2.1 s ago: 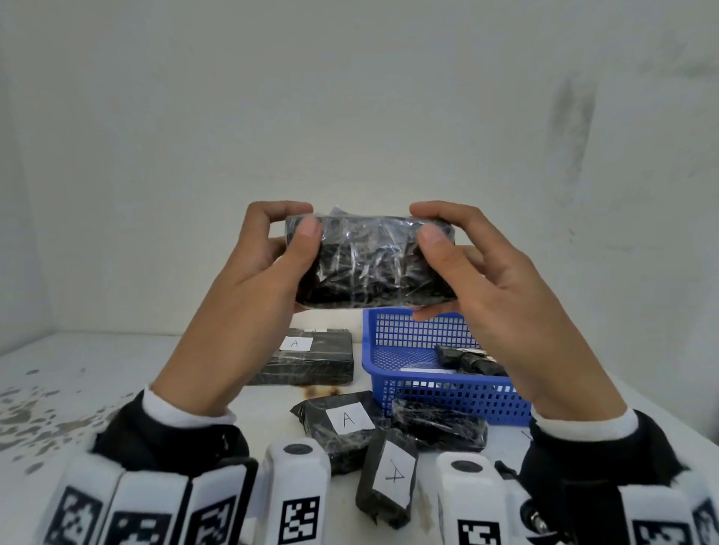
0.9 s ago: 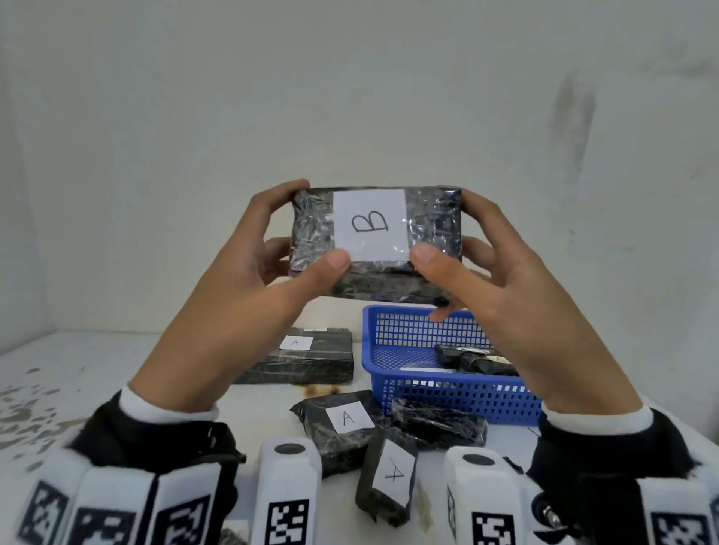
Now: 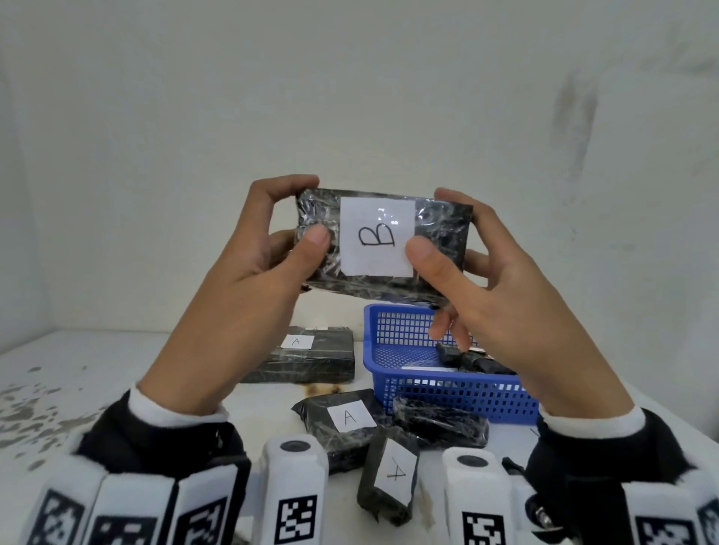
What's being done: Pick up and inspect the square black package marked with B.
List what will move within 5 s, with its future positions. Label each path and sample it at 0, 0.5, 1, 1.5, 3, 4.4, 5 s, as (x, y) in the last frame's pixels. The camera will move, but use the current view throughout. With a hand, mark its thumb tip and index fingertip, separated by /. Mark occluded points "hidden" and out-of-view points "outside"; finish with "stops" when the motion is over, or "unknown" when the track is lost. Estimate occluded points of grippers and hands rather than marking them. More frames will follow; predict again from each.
boxy black wrapped package labeled B: (382, 245) (383, 255) (390, 259) (397, 249) (381, 233) (375, 261) (387, 248)
left hand: (342, 222)/(330, 179) (345, 221)/(343, 191) (362, 217)/(338, 193) (365, 248)/(350, 193) (374, 223)/(313, 170) (367, 226)/(336, 207) (348, 238)/(322, 179)
right hand: (409, 240)/(430, 184) (436, 214)/(433, 222) (409, 246)/(438, 198) (418, 249)/(430, 200) (428, 224)/(424, 190) (420, 235)/(434, 216) (430, 227)/(425, 193)

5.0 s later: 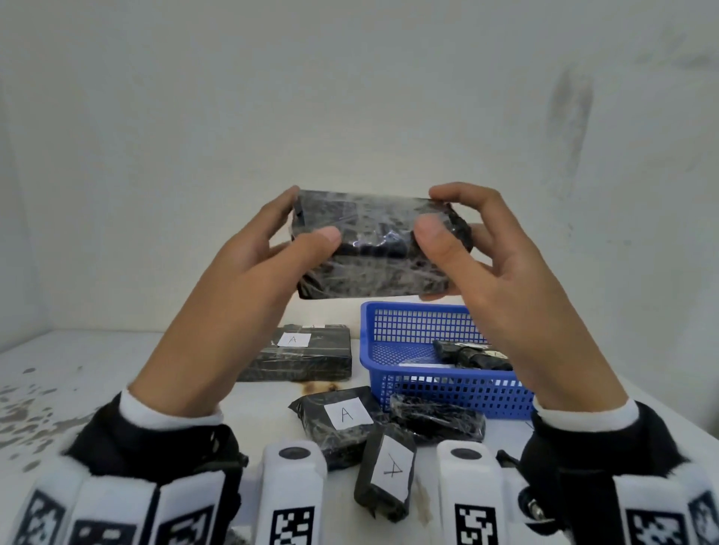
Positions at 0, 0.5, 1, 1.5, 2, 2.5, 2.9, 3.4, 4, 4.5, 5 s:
boxy black wrapped package labeled B: (380, 244) (370, 239) (372, 248) (375, 256) (372, 244) (378, 258) (374, 268) (381, 259) (382, 269) (364, 241) (372, 249)
left hand: (340, 234)/(314, 175) (342, 229)/(312, 192) (360, 216)/(324, 183) (368, 240)/(314, 187) (330, 221)/(312, 183) (354, 223)/(325, 175) (373, 268)/(324, 197) (377, 262)/(362, 185) (384, 249)/(372, 219) (348, 261)/(322, 197) (359, 261)/(347, 202)
right hand: (422, 222)/(419, 188) (424, 236)/(414, 192) (405, 250)/(422, 203) (418, 236)/(426, 204) (422, 239)/(426, 175) (412, 242)/(423, 224) (406, 245)/(408, 221) (387, 249)/(394, 212) (385, 257)/(384, 227) (398, 244)/(407, 167) (391, 256)/(407, 184)

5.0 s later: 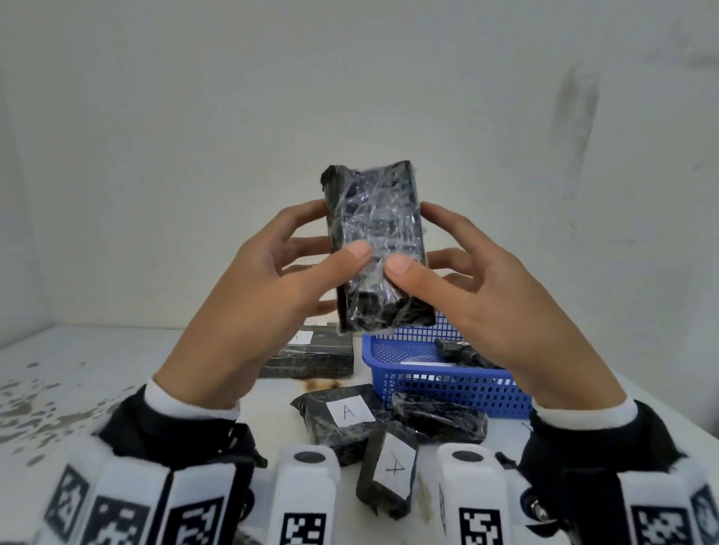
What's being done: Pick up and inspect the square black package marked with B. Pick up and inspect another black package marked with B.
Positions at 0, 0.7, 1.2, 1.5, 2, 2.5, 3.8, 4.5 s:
boxy black wrapped package labeled B: (377, 246) (382, 275) (384, 258) (383, 259) (376, 261) (382, 260) (229, 296) (210, 329)
left hand: (365, 259)/(353, 200) (379, 258)/(368, 193) (377, 243)/(373, 201) (371, 249)/(372, 226) (376, 248)/(336, 238) (374, 262)/(341, 187) (220, 302)/(201, 289) (218, 315)/(160, 329)
right hand: (397, 253)/(413, 182) (418, 239)/(405, 209) (399, 251)/(406, 210) (387, 249)/(398, 202) (380, 255)/(390, 220) (391, 270)/(408, 172) (264, 297)/(284, 295) (275, 339)/(289, 333)

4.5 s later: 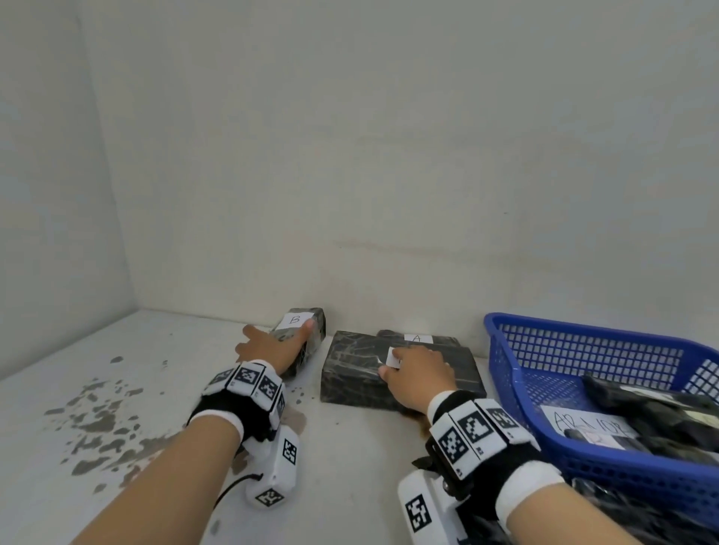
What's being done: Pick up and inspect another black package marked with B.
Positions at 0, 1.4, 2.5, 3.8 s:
boxy black wrapped package labeled B: (299, 336) (311, 369) stops
flatter rounded black wrapped package labeled B: outside outside (543, 296) (566, 267)
left hand: (310, 322)/(244, 330) (206, 396)/(209, 406) outside unknown
right hand: (382, 362)/(393, 351) outside unknown

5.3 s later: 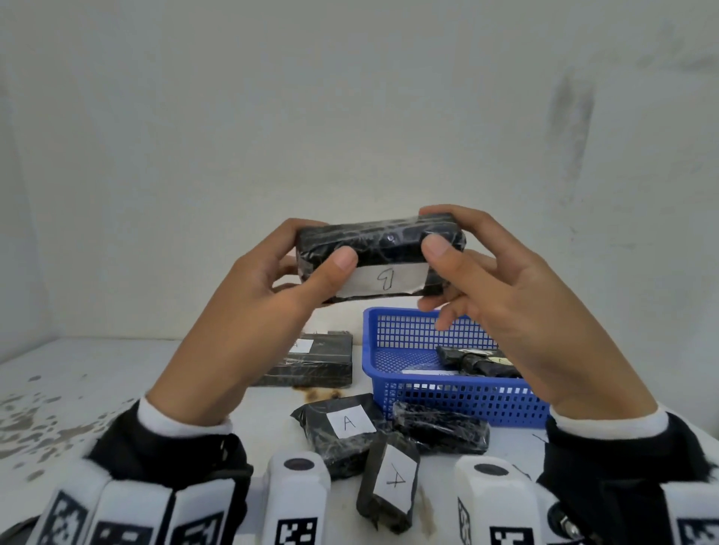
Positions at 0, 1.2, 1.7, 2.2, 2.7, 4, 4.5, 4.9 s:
flatter rounded black wrapped package labeled B: (380, 258) (380, 280) (380, 269) (371, 269) (380, 276) (376, 262) (377, 250) (381, 255)
left hand: (369, 246)/(357, 241) (387, 290)/(331, 212) (372, 272)/(353, 217) (343, 247)/(343, 227) (357, 239)/(351, 250) (386, 272)/(344, 231) (360, 266)/(331, 214) (356, 255)/(338, 220)
right hand: (440, 245)/(413, 216) (402, 273)/(407, 214) (392, 275)/(415, 221) (405, 254)/(401, 218) (405, 258)/(410, 233) (413, 265)/(403, 220) (407, 259)/(425, 188) (397, 261)/(432, 194)

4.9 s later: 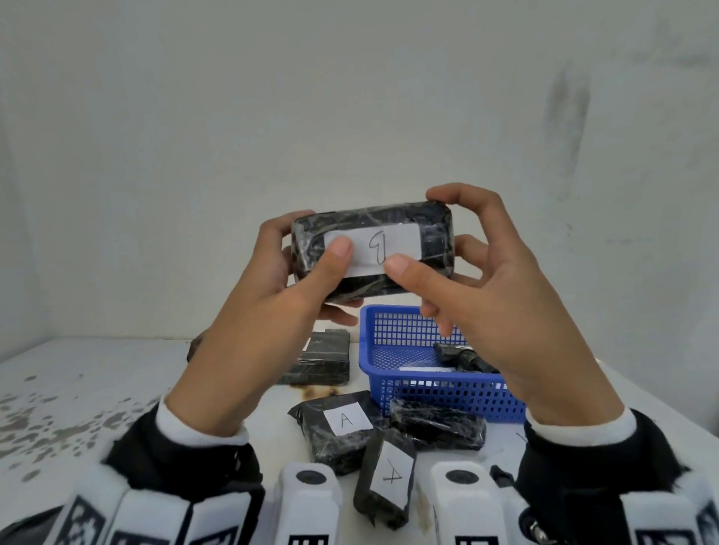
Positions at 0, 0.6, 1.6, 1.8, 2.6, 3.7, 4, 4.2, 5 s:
flatter rounded black wrapped package labeled B: (373, 251) (366, 268) (364, 272) (360, 276) (354, 286) (357, 296) (355, 291) (363, 285) (363, 285)
left hand: (349, 251)/(332, 216) (333, 232)/(340, 254) (380, 274)/(349, 235) (369, 290)/(349, 238) (340, 239)/(366, 259) (344, 258)/(344, 244) (375, 253)/(353, 226) (369, 246)/(364, 230) (346, 251)/(366, 245)
right hand: (390, 257)/(425, 189) (406, 228)/(399, 223) (417, 240)/(391, 238) (398, 249)/(364, 231) (367, 265)/(358, 254) (371, 251)/(358, 245) (369, 264)/(362, 224) (391, 250)/(371, 235) (378, 270)/(361, 256)

